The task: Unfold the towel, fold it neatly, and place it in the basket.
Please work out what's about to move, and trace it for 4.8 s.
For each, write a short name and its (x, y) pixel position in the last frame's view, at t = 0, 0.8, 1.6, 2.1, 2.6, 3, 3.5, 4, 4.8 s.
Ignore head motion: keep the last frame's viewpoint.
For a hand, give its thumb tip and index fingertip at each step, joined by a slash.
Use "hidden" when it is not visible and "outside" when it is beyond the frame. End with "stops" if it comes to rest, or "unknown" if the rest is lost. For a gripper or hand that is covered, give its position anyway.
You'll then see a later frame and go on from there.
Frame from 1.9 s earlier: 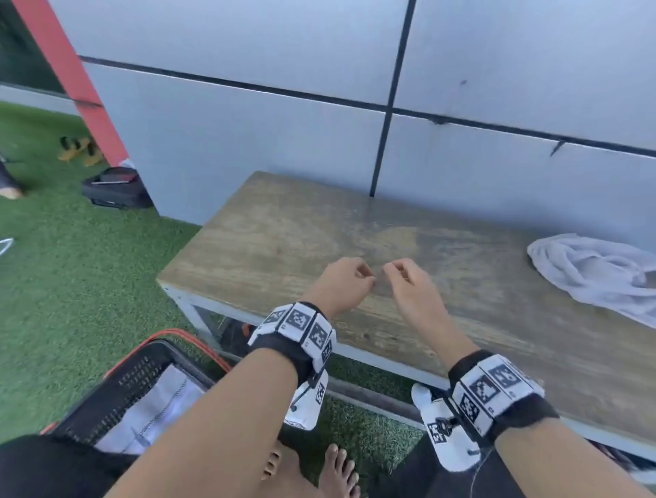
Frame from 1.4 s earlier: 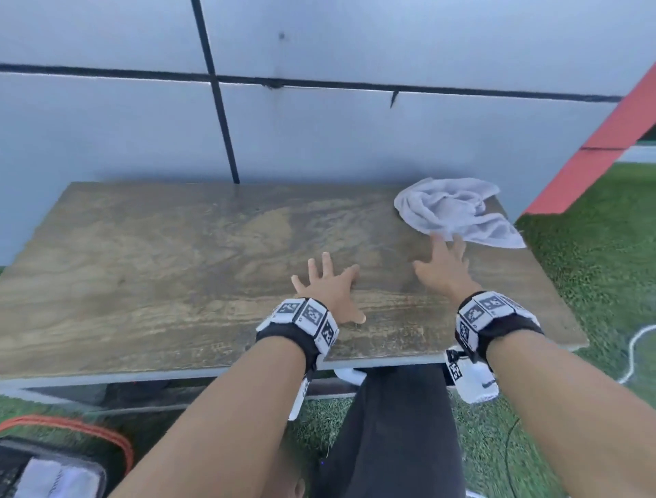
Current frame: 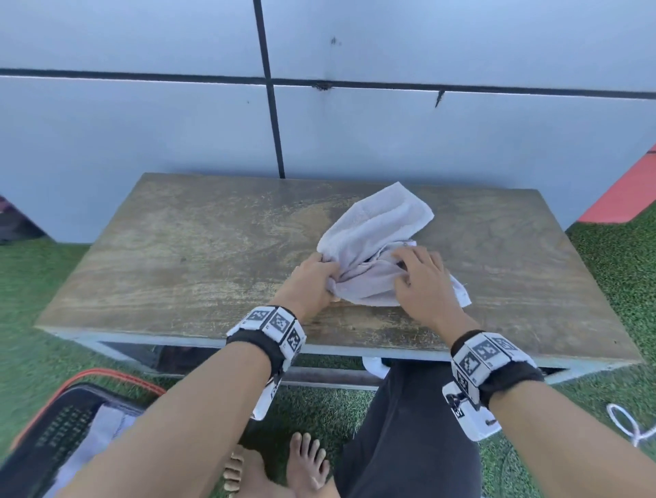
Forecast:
light grey towel with checkered stripe: (377, 246) (324, 262) (301, 237) (275, 265) (269, 272) (265, 276) (279, 280) (275, 281) (299, 94)
left hand: (330, 289)/(332, 288) (272, 279)/(284, 252) (264, 157)/(245, 183) (253, 222)/(244, 175) (231, 213)/(205, 234) (236, 285)/(220, 290) (244, 250)/(231, 270) (243, 284)/(238, 287) (242, 71)/(242, 88)
right hand: (403, 277)/(393, 258) (338, 232)/(343, 240) (312, 230)/(315, 236) (284, 197)/(285, 209) (310, 245)/(337, 244) (301, 255)/(310, 273) (320, 240)/(317, 254) (300, 264)/(313, 278) (362, 55)/(358, 58)

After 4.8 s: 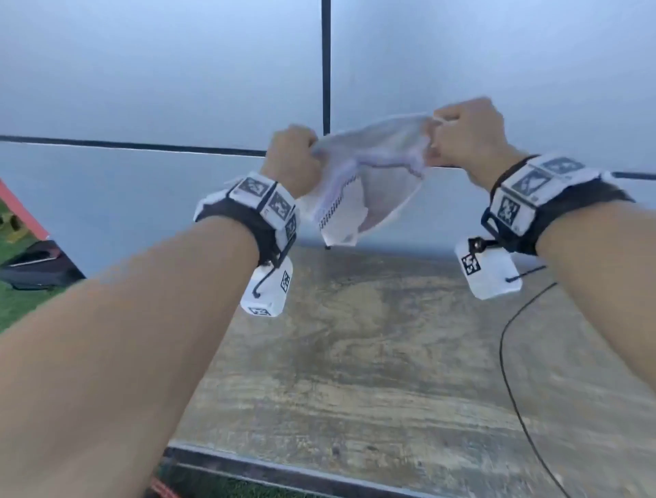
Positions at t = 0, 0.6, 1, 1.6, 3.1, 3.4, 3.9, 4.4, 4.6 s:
light grey towel with checkered stripe: (364, 175) (355, 170) (325, 125) (326, 124) (317, 36) (298, 79) (304, 350) (297, 197) (308, 192)
left hand: (310, 154)/(308, 170) (277, 124)/(278, 111) (267, 101)/(279, 100) (252, 46)/(257, 49) outside (182, 61)/(165, 92) (222, 346)/(191, 369) (191, 94)/(181, 105) (201, 84)/(206, 106)
right hand: (442, 141)/(440, 146) (447, 111)/(439, 123) (449, 67)/(450, 78) (421, 33)/(422, 27) outside (463, 46)/(450, 61) (410, 331)/(412, 346) (451, 92)/(452, 79) (451, 98)/(447, 91)

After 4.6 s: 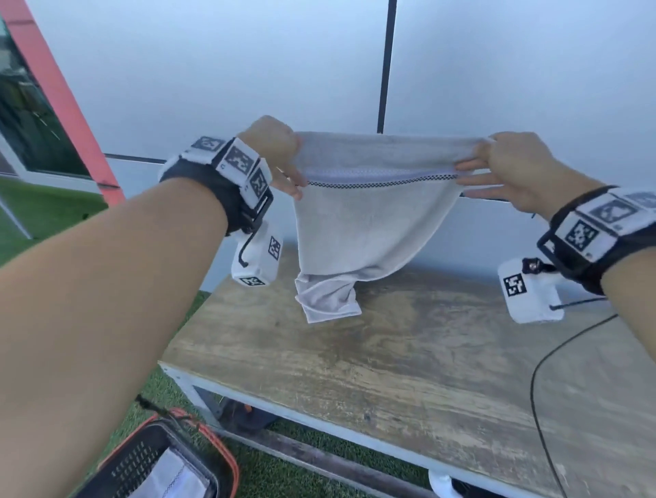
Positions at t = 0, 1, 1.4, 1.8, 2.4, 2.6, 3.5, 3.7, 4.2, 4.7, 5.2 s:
light grey towel with checkered stripe: (364, 211) (355, 328) (347, 333) (357, 355) (357, 373) (356, 374) (370, 361) (372, 360) (374, 332) (368, 324) (367, 315)
left hand: (303, 137)/(304, 150) (324, 281)/(310, 289) (314, 298)/(316, 302) (336, 317)/(323, 320) (341, 351)/(362, 329) (329, 364)/(348, 360) (311, 310)/(328, 298) (314, 353)/(347, 335) (332, 250)/(340, 255) (334, 314)/(328, 299) (313, 338)/(313, 335)
right hand: (474, 150)/(472, 145) (368, 284)/(378, 288) (376, 331)/(374, 334) (352, 325)/(363, 331) (393, 365)/(377, 355) (384, 378)/(364, 356) (457, 353)/(461, 349) (430, 359)/(441, 363) (431, 284)/(434, 297) (407, 328)/(419, 315) (355, 387)/(370, 357)

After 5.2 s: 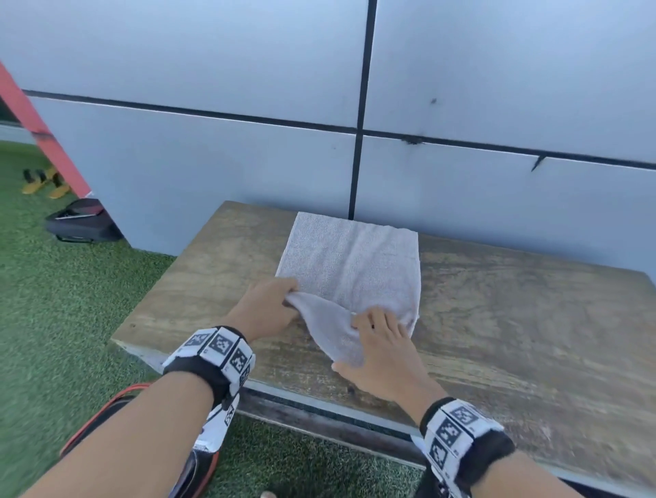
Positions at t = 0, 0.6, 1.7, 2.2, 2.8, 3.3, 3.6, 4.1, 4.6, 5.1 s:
light grey towel with checkered stripe: (351, 282) (350, 248) (366, 224) (370, 246) (358, 375) (357, 349) (354, 317) (354, 325) (354, 328) (355, 333)
left hand: (291, 309)/(290, 306) (280, 230)/(287, 237) (284, 206)/(290, 214) (274, 222)/(274, 251) (255, 365)/(264, 383) (276, 273)/(284, 281) (283, 235)/(286, 251) (292, 252)/(294, 244) (290, 261)/(297, 259) (288, 285)/(280, 281)
right hand: (338, 361)/(354, 327) (397, 263)/(403, 236) (443, 226)/(458, 247) (474, 250)/(470, 266) (451, 379)/(430, 387) (442, 280)/(433, 292) (423, 245)/(436, 262) (408, 255)/(408, 253) (413, 262)/(414, 263) (424, 280)/(421, 279)

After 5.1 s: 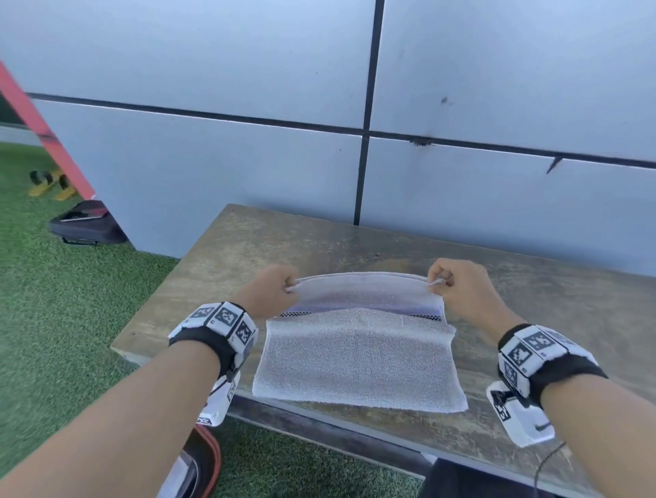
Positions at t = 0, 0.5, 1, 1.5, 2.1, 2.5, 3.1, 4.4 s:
light grey towel with checkered stripe: (361, 344) (360, 348) (357, 280) (370, 242) (349, 331) (348, 347) (352, 366) (345, 331)
left hand: (291, 292)/(283, 289) (279, 291)/(271, 316) (248, 180)/(248, 193) (242, 240)/(242, 248) (260, 356)/(269, 350) (253, 349)/(250, 377) (270, 321)/(260, 334) (263, 370)/(255, 355)
right hand: (433, 288)/(431, 288) (449, 293)/(445, 303) (473, 183)/(476, 192) (469, 234)/(469, 238) (448, 370)/(440, 369) (452, 349)/(449, 363) (431, 319)/(432, 331) (450, 353)/(444, 349)

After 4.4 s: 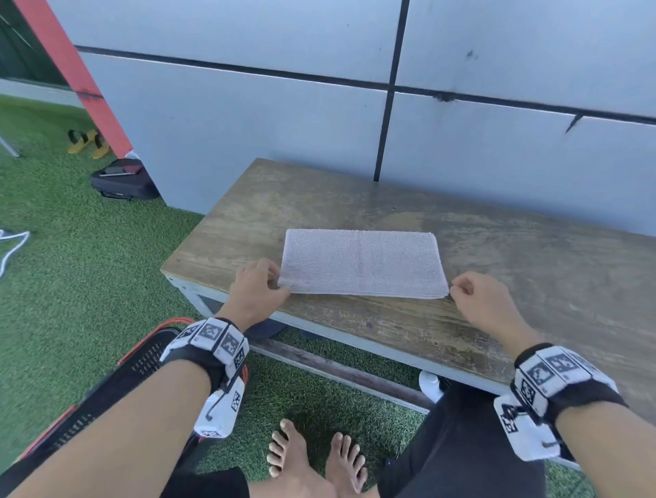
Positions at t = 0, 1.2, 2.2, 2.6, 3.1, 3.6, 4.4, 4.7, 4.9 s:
light grey towel with checkered stripe: (362, 264) (359, 265) (354, 262) (353, 267) (354, 267) (341, 302) (344, 282) stops
left hand: (290, 291)/(283, 280) (348, 259)/(345, 235) (319, 269)/(295, 248) (291, 331)/(328, 292) (327, 289)/(325, 293) (311, 281)/(313, 291) (310, 244)/(305, 259) (310, 243)/(304, 246) (331, 255)/(319, 248)
right hand: (455, 288)/(450, 286) (360, 262)/(362, 240) (369, 284)/(374, 296) (398, 312)/(374, 271) (382, 353)/(367, 305) (372, 301)/(364, 296) (374, 254)/(381, 271) (373, 253)/(381, 263) (371, 253)/(379, 264)

